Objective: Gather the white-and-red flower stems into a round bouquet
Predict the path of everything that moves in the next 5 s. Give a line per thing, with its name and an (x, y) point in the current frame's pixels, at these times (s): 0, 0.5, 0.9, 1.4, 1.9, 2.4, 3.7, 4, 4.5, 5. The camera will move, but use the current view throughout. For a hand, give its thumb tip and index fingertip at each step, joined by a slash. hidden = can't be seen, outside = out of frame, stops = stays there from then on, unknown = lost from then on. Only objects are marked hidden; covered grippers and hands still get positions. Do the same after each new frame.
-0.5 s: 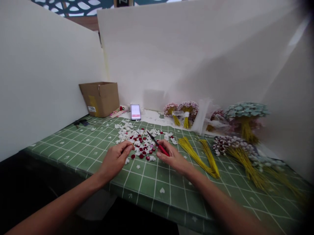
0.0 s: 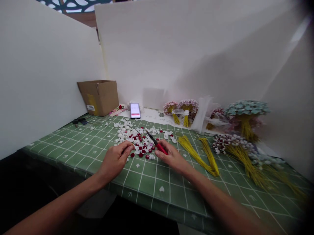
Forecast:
red-handled pliers: (156, 143) (156, 143) (158, 142) (165, 135) (163, 138) (162, 138) (155, 144) (155, 145) (152, 147) (155, 147)
left hand: (133, 147)/(135, 151) (133, 147)/(135, 152) (135, 147)/(135, 154) (132, 144)/(131, 151) (131, 144)/(131, 150) (131, 145)/(132, 150) (132, 146)/(134, 149) (131, 144)/(131, 146) (128, 141)/(128, 144) (133, 148)/(131, 153)
right hand: (155, 150)/(155, 148) (155, 151)/(155, 147) (156, 150)/(159, 149) (163, 142)/(168, 146) (161, 144)/(163, 145) (161, 144)/(165, 148) (154, 151)/(157, 153) (154, 152)/(157, 154) (151, 155)/(156, 144) (147, 148)/(143, 144)

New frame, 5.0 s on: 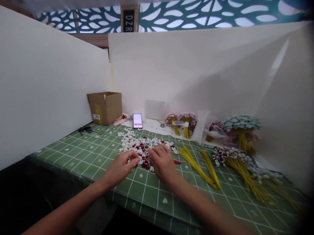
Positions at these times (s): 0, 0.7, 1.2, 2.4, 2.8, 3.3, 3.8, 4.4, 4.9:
left hand: (139, 157)/(137, 163) (132, 145)/(128, 154) (127, 141)/(129, 143) (128, 144)/(127, 147) (123, 142)/(123, 145) (123, 141)/(123, 143) (126, 142)/(127, 142) (120, 138)/(120, 137) (129, 143)/(128, 136)
right hand: (151, 158)/(147, 154) (153, 167)/(147, 167) (150, 160)/(150, 169) (145, 167)/(147, 175) (145, 169)/(148, 178) (148, 166)/(145, 170) (145, 169)/(144, 171) (147, 170)/(147, 173) (172, 176)/(172, 179)

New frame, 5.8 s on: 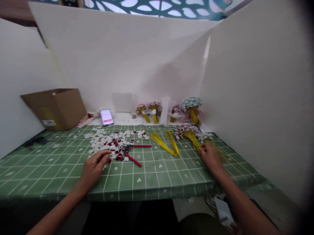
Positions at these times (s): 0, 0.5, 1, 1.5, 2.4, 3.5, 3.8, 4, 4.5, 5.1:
red-handled pliers: (132, 151) (132, 151) (130, 146) (136, 123) stops
left hand: (109, 157)/(110, 154) (85, 144)/(88, 142) (97, 137)/(99, 136) (79, 137)/(83, 135) (100, 127)/(103, 127) (105, 128)/(109, 127) (111, 129)/(114, 128) (112, 130)/(115, 126) (119, 157)/(118, 136) (76, 139)/(70, 135)
right hand: (200, 147)/(201, 148) (139, 165)/(140, 145) (136, 154)/(135, 140) (137, 124)/(139, 122) (125, 134)/(127, 132) (132, 129)/(133, 127) (130, 129)/(130, 129) (122, 135)/(122, 131) (117, 150)/(118, 135) (123, 139)/(127, 133)

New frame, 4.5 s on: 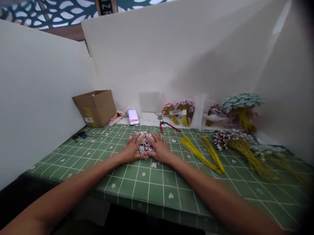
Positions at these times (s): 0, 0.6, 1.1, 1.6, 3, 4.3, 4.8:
left hand: (146, 160)/(145, 137) (108, 136)/(103, 131) (116, 135)/(113, 128) (120, 136)/(118, 129) (151, 147)/(153, 139) (180, 160)/(185, 153) (181, 157)/(185, 154)
right hand: (145, 152)/(146, 136) (151, 142)/(154, 134) (141, 167)/(139, 146) (140, 160)/(139, 145) (152, 138)/(152, 128) (243, 155)/(248, 152) (237, 148)/(239, 145)

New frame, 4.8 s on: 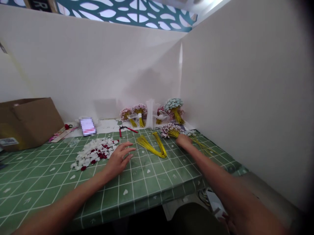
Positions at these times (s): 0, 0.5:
bunch of white-and-red flower stems: (173, 133) (172, 121)
right hand: (173, 137)/(175, 134) (167, 131)/(167, 133)

